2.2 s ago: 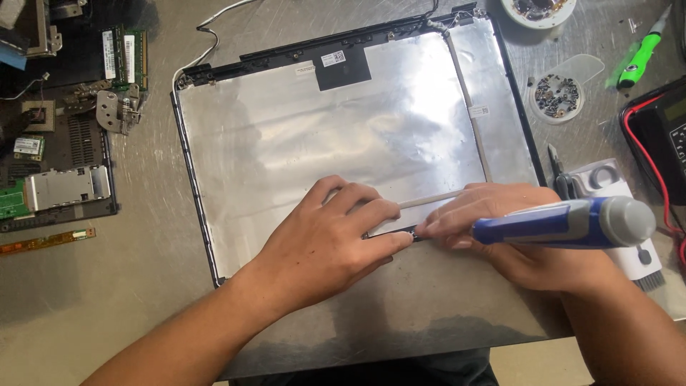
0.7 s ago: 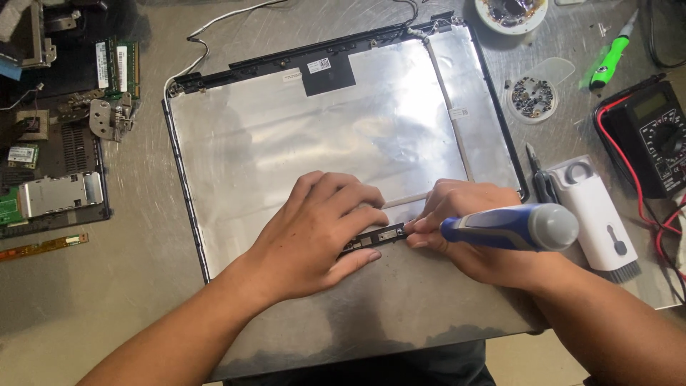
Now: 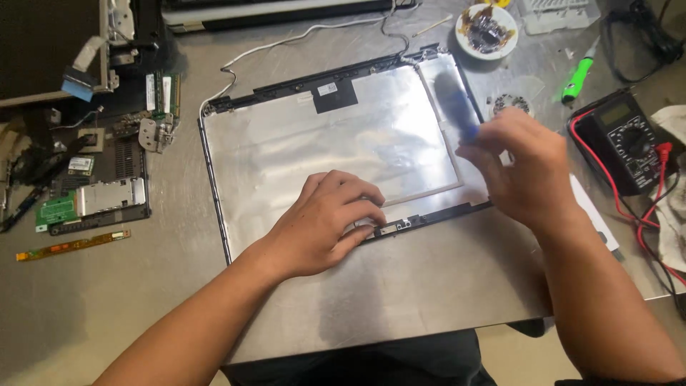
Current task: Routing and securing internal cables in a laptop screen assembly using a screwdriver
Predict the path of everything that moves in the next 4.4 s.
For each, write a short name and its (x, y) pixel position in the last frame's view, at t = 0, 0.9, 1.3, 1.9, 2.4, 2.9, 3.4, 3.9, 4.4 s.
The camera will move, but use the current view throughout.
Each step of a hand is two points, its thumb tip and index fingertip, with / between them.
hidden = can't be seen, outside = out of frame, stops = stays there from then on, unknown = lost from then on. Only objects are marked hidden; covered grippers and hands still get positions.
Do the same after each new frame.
blue and grey screwdriver: (463, 120) (454, 97) (430, 141) (374, 215) (401, 155) (527, 78) (586, 57) (571, 59) (439, 123)
left hand: (370, 231)/(381, 225) (347, 212)/(335, 159) (334, 197)/(335, 161) (324, 184)/(332, 157) stops
right hand: (461, 144)/(475, 146) (477, 126)/(496, 124) (450, 153)/(467, 156) (379, 196)/(389, 185) (410, 173)/(438, 158) (487, 90)/(491, 118) (545, 84)/(551, 81) (530, 80)/(545, 110) (446, 155)/(479, 151)

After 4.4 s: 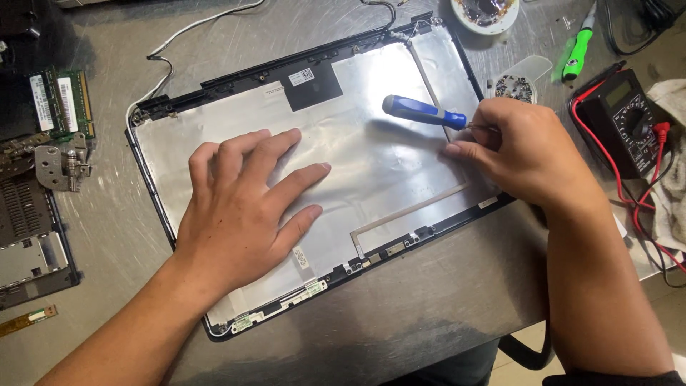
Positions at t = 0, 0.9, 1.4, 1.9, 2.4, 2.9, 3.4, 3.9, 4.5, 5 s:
blue and grey screwdriver: (437, 115) (597, 29) (467, 98) (417, 171) (360, 195) (349, 202) (366, 198) (354, 204) (387, 175) (354, 209)
left hand: (317, 211)/(322, 170) (316, 213)/(321, 172) (314, 211)/(318, 174) (315, 212)/(318, 172) (317, 222)/(319, 171) (311, 229)/(321, 173) (314, 213)/(319, 170) (313, 227)/(321, 170) (317, 212)/(319, 170) (299, 226)/(317, 171)
right hand: (447, 152)/(485, 147) (564, 45)/(561, 92) (455, 131)/(489, 135) (419, 203)/(444, 175) (360, 233)/(403, 205) (353, 252)/(393, 207) (369, 248)/(396, 205) (361, 258)/(392, 206) (390, 238)/(430, 195) (372, 269)/(399, 212)

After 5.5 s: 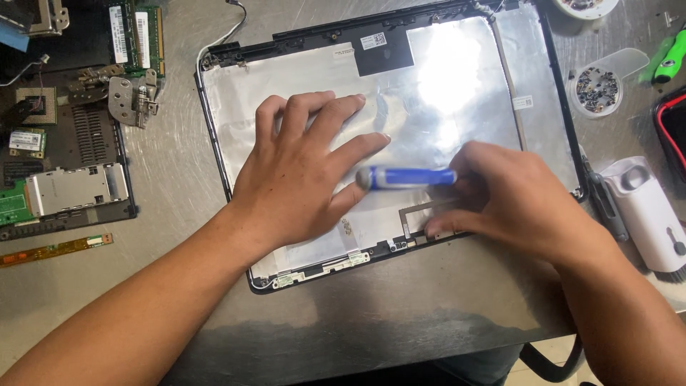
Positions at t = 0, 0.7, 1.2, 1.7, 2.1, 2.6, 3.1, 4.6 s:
blue and grey screwdriver: (418, 177) (436, 154) (435, 157) (436, 153) (568, 94) (511, 102) stops
right hand: (432, 236)/(465, 189) (449, 240)/(483, 172) (445, 241)/(486, 176) (448, 242)/(486, 172) (532, 131)/(515, 159) (472, 157)/(480, 152) stops

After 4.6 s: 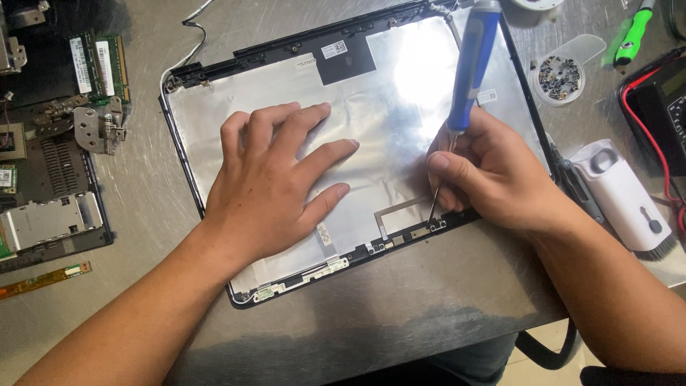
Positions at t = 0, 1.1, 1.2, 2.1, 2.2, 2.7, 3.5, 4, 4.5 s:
blue and grey screwdriver: (463, 99) (460, 99) (464, 99) (386, 266) (379, 267) (383, 271) (396, 255) (384, 264) (586, 242)
right hand: (432, 157)/(443, 153) (431, 156)/(430, 147) (434, 158)/(442, 154) (408, 292)/(415, 299) (401, 295)/(414, 308) (404, 303)/(414, 311) (413, 292)/(419, 294) (402, 297)/(410, 299) (536, 275)/(524, 275)

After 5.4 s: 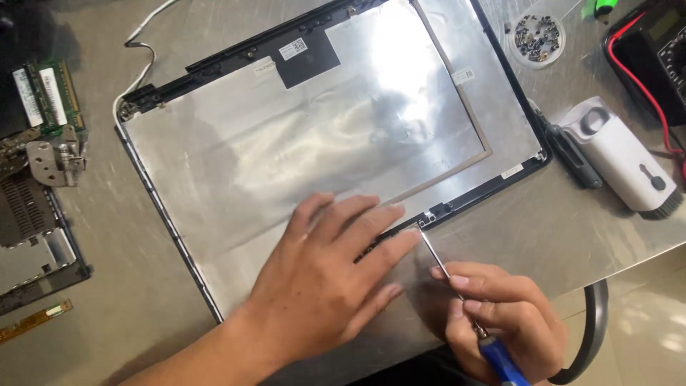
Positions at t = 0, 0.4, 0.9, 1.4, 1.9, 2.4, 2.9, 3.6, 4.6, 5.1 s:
blue and grey screwdriver: (485, 343) (469, 309) (449, 274) (447, 273) (448, 273) (450, 274) (443, 280) (444, 280) stops
left hand: (398, 286)/(413, 232) (392, 262)/(412, 224) (396, 255)/(415, 220) (394, 258)/(413, 221) (394, 257)/(413, 221) (394, 264)/(413, 221) stops
right hand: (457, 296)/(472, 315) (451, 286)/(463, 295) (447, 293)/(459, 290) (457, 282)/(445, 287) (452, 286)/(454, 297) (446, 297)/(457, 293) (461, 319)/(438, 285) (444, 296)/(444, 291) (445, 293)/(453, 303) (448, 294)/(457, 294)

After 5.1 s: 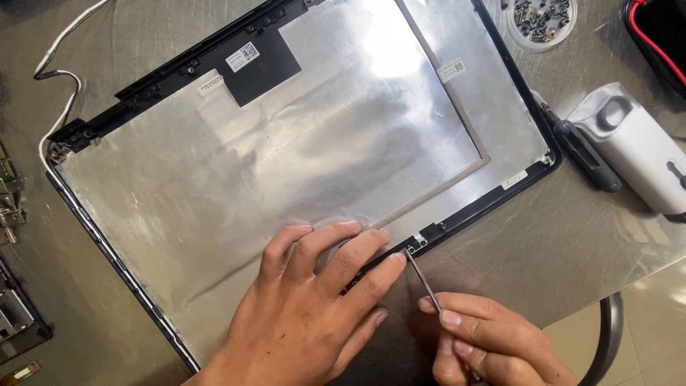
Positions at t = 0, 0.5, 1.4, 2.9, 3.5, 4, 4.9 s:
blue and grey screwdriver: (442, 314) (441, 314) (441, 316) (471, 381) outside outside (436, 216)
left hand: (380, 307)/(397, 258) (380, 304)/(398, 260) (380, 305)/(398, 259) (379, 319)/(395, 266) (376, 336)/(396, 284) (357, 318)/(393, 283) (261, 222)/(249, 175)
right hand: (442, 333)/(452, 337) (443, 339)/(446, 327) (440, 336)/(449, 345) (438, 348)/(450, 350) (429, 336)/(432, 345) (420, 300)/(409, 295) (350, 183)/(334, 133)

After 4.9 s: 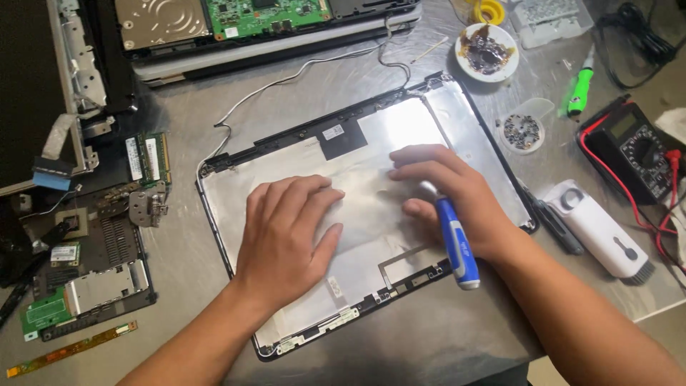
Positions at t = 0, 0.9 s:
blue and grey screwdriver: (452, 231) (432, 210)
foil-lined laptop screen cover: (362, 212) (383, 218)
right hand: (404, 205)/(394, 178) (407, 185)/(420, 186)

